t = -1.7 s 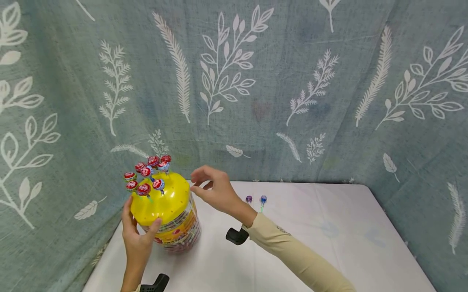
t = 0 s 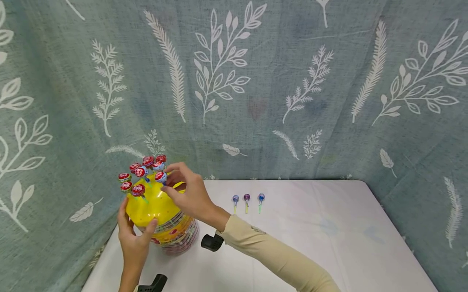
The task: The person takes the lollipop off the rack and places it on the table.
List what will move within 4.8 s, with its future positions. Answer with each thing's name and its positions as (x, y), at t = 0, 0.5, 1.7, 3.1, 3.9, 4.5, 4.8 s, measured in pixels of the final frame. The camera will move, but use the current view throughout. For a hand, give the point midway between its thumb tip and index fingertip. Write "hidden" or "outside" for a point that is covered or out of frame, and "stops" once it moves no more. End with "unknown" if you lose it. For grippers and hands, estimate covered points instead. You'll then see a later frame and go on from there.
blue-wrapped lollipop: (161, 177) (177, 177) (220, 183) (264, 189) (269, 193) (273, 198) (271, 198)
right hand: (156, 179) (171, 180) (213, 185) (255, 191) (261, 194) (265, 199) (265, 198)

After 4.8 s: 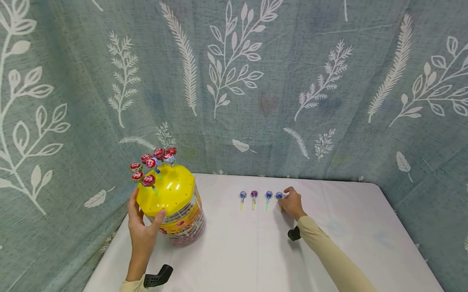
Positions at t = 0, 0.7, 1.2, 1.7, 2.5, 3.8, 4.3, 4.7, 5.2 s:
blue-wrapped lollipop: (169, 159) (169, 159) (169, 159) (169, 159) (169, 159) (170, 157) (177, 147) (194, 149) (217, 154)
right hand: (273, 196) (269, 186) (255, 174) (232, 165) (193, 162) (165, 158) (173, 150) (188, 152) (211, 157)

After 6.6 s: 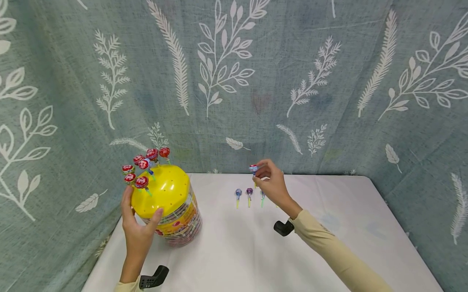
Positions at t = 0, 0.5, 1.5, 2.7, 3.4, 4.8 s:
blue-wrapped lollipop: (254, 169) (265, 175) (278, 184) (284, 192) (290, 192) hidden
right hand: (246, 171) (257, 177) (270, 187) (278, 194) (280, 190) (240, 168)

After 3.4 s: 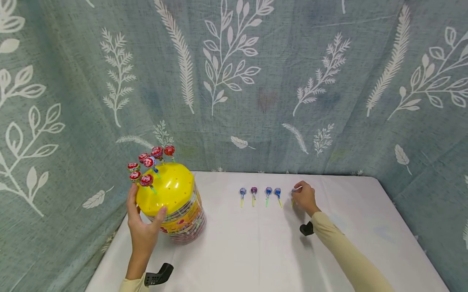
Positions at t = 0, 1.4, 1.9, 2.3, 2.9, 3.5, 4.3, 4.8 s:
red-wrapped lollipop: (170, 150) (170, 150) (170, 150) (170, 150) (170, 150) (170, 151) (179, 133) (200, 133)
right hand: (285, 190) (244, 167) (219, 160) (198, 156) (171, 153) (161, 152) (169, 135) (191, 136)

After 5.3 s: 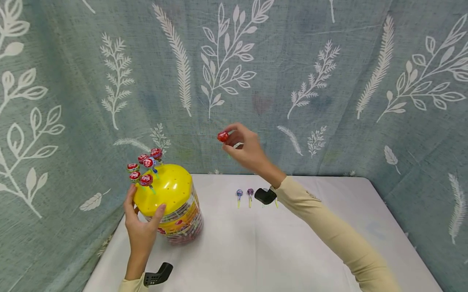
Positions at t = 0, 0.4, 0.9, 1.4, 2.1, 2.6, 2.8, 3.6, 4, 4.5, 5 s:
red-wrapped lollipop: (223, 137) (239, 141) (256, 151) (269, 159) (286, 173) (295, 183) (299, 186) (304, 195) stops
right hand: (215, 140) (231, 145) (247, 154) (259, 162) (277, 176) (286, 187) (291, 189) (296, 197) (296, 192) (277, 178) (255, 174)

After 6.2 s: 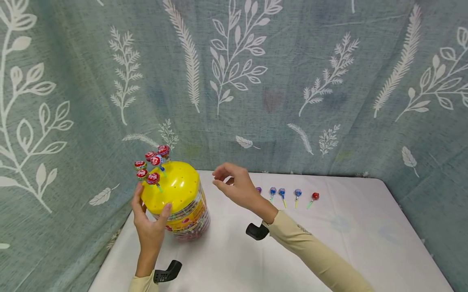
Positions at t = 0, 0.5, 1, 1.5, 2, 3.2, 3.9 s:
dark pink-wrapped lollipop: (153, 178) (153, 178) (153, 179) (163, 168) (186, 168) (217, 182) (236, 195)
right hand: (205, 179) (179, 179) (148, 181) (156, 169) (179, 171) (207, 185) (226, 198)

